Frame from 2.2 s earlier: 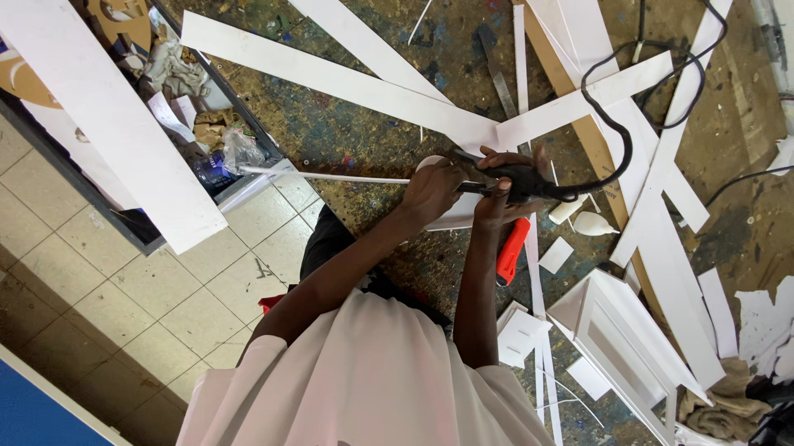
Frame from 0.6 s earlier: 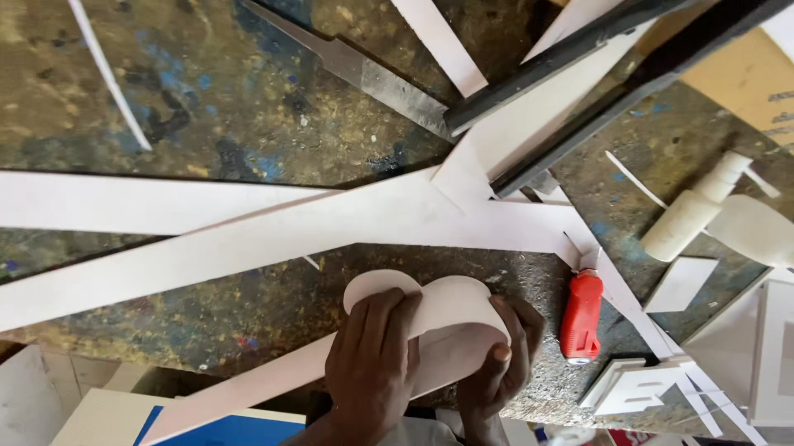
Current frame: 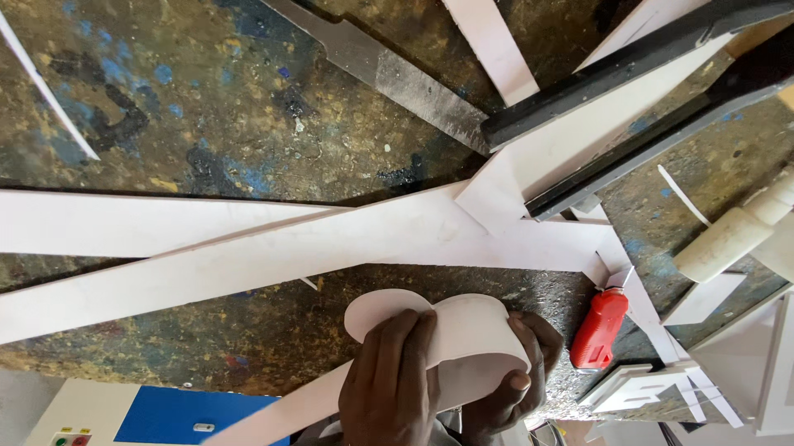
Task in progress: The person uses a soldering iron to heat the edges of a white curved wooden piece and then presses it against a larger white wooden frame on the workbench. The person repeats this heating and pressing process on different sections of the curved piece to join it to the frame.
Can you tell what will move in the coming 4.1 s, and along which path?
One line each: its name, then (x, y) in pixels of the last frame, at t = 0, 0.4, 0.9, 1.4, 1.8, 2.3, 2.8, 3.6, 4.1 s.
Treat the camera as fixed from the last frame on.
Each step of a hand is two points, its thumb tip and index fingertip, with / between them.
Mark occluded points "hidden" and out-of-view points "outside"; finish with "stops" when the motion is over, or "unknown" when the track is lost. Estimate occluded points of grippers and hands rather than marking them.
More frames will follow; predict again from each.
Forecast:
left hand: (427, 344)/(429, 316) (422, 347)/(427, 314) (415, 345)/(421, 315) (402, 345)/(412, 326) (401, 349)/(406, 325) (406, 356)/(413, 323) (416, 356)/(418, 324) stops
right hand: (527, 380)/(503, 324) (523, 379)/(503, 324) (536, 372)/(506, 318) (538, 364)/(509, 316) stops

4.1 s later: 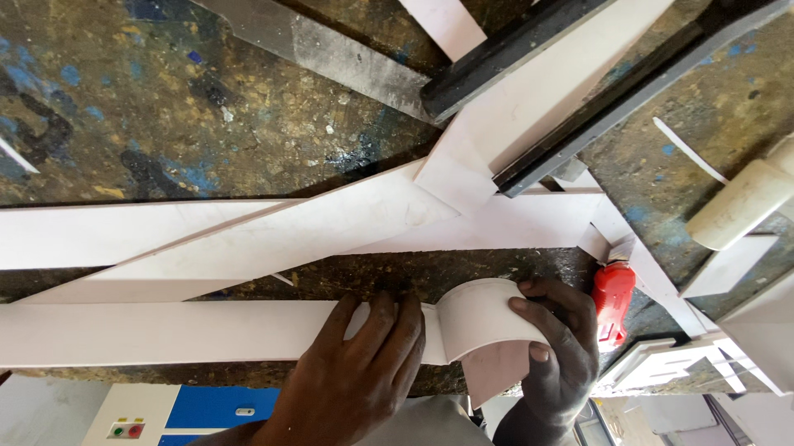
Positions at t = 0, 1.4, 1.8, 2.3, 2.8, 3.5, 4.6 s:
white heart-shaped piece with long side strip: (459, 337) (447, 340) (449, 344) (447, 347) (442, 346) stops
left hand: (414, 345)/(415, 317) (437, 351)/(426, 313) (433, 360)/(424, 326) (430, 356)/(426, 330) (424, 356)/(424, 325) (434, 356)/(433, 317) (423, 351)/(427, 319)
right hand: (545, 350)/(516, 302) (456, 351)/(455, 335) (462, 345)/(457, 326) (464, 344)/(457, 322) (468, 330)/(460, 314) (470, 330)/(461, 311) (466, 331)/(453, 303)

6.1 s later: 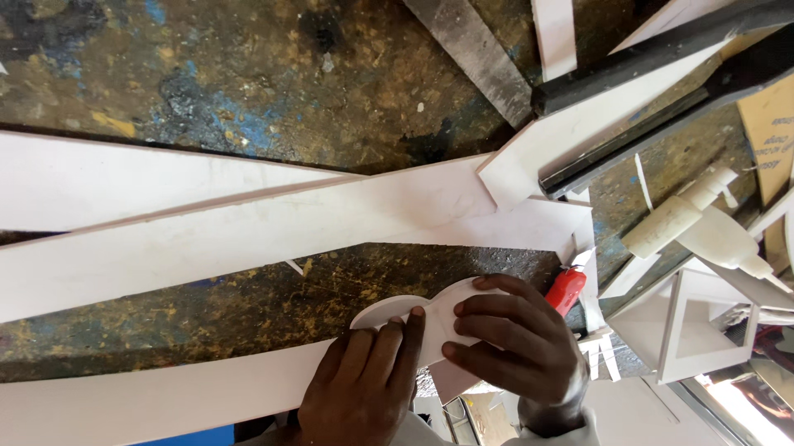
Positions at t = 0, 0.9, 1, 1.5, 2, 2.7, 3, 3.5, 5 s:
white heart-shaped piece with long side strip: (434, 334) (436, 334) (438, 333) (439, 334) (437, 335) (439, 340) (450, 346) (480, 328) (475, 321)
left hand: (417, 337)/(417, 311) (416, 348)/(421, 315) (420, 350)/(423, 313) (422, 346)/(427, 309) (417, 331)/(418, 309) (367, 355)/(381, 297) (360, 339)/(382, 310) (403, 353)/(407, 323) (414, 349)/(416, 311)
right hand: (466, 355)/(452, 340) (470, 320)/(464, 308) (475, 320)/(465, 307) (470, 318)/(458, 307) (476, 319)/(459, 310) (502, 357)/(540, 326) (535, 384)/(538, 337) (546, 312)/(545, 274) (562, 322)/(544, 272)

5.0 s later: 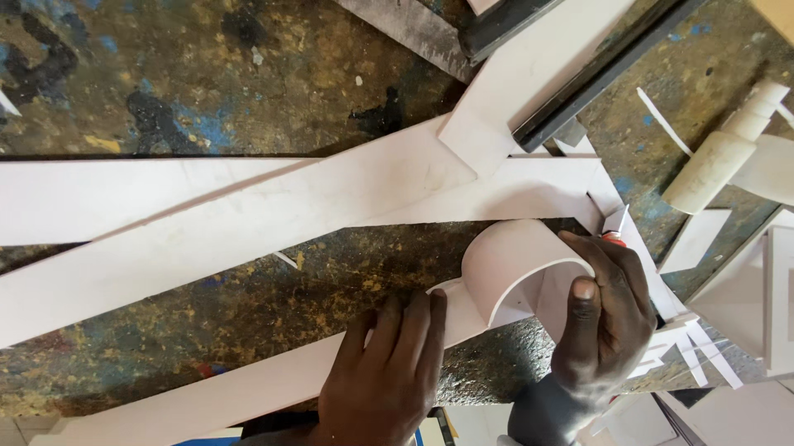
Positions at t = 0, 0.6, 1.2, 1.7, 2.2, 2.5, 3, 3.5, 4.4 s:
white heart-shaped piece with long side strip: (496, 295) (503, 298) (484, 344) (476, 338) (467, 327) stops
left hand: (436, 331)/(437, 294) (427, 321)/(435, 292) (438, 328)/(450, 295) stops
right hand: (587, 281)/(569, 235) (588, 300)/(584, 260) (509, 313)/(500, 305) (510, 296)/(493, 294) (528, 284)/(487, 277) (509, 287)/(486, 279) (513, 316)/(496, 298) (515, 329)/(502, 310) (512, 309)/(508, 308)

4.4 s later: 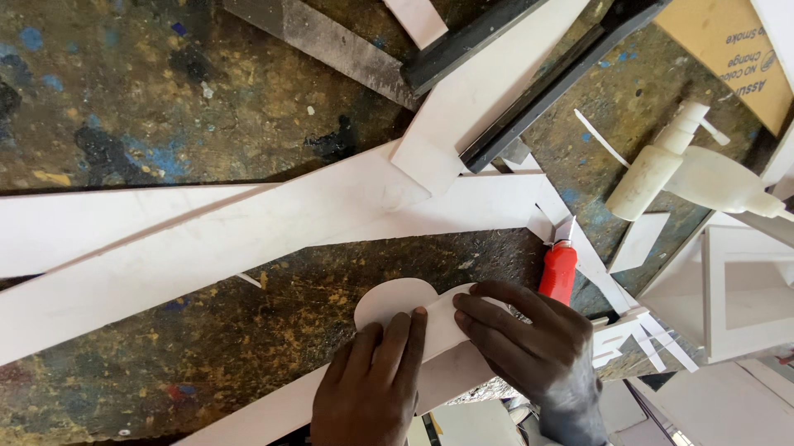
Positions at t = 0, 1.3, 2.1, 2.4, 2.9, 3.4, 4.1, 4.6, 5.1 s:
white heart-shaped piece with long side strip: (434, 337) (435, 333) (444, 328) (445, 326) (445, 326) (447, 325) (459, 329) (481, 369) (464, 369)
left hand: (409, 348)/(418, 310) (413, 338)/(418, 306) (424, 324)/(422, 309) (426, 322)/(423, 312) (423, 324)/(421, 311) (428, 313)/(432, 302) (436, 322)/(444, 293) (436, 311)/(447, 308) (462, 319)/(460, 299)
right hand: (469, 322)/(466, 320) (475, 308)/(455, 299) (503, 333)/(488, 320) (503, 332)/(489, 321) (503, 333)/(489, 323) (506, 334)/(490, 323) (532, 346)/(516, 325) (587, 389)/(551, 366) (551, 372)/(528, 364)

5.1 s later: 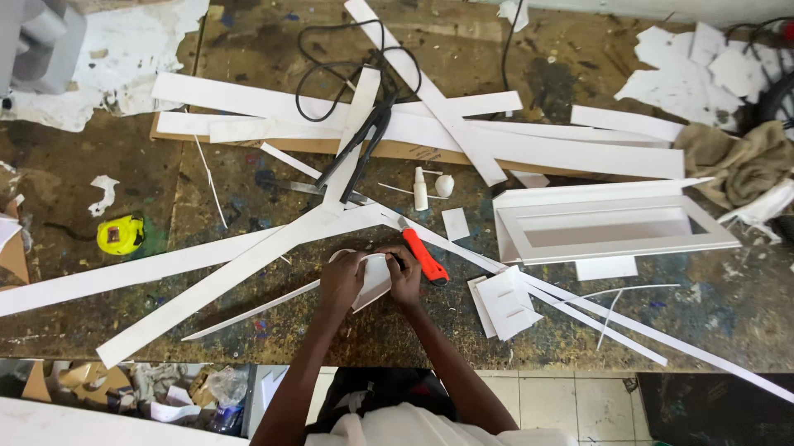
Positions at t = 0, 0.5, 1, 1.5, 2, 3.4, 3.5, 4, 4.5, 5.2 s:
left hand: (366, 259)/(367, 254) (364, 263)/(364, 260) (357, 268)/(359, 253) (357, 268)/(353, 255) (356, 266)/(355, 253) (330, 280)/(325, 258) (330, 279)/(325, 258) (361, 266)/(358, 255) (358, 265)/(356, 258) (346, 260)/(339, 260)
right hand: (388, 251)/(380, 253) (383, 256)/(377, 253) (383, 255)/(377, 250) (382, 255)/(378, 247) (384, 253)/(377, 247) (405, 247)/(391, 244) (404, 247)/(389, 245) (393, 249)/(384, 245) (396, 249)/(387, 243) (380, 254)/(382, 243)

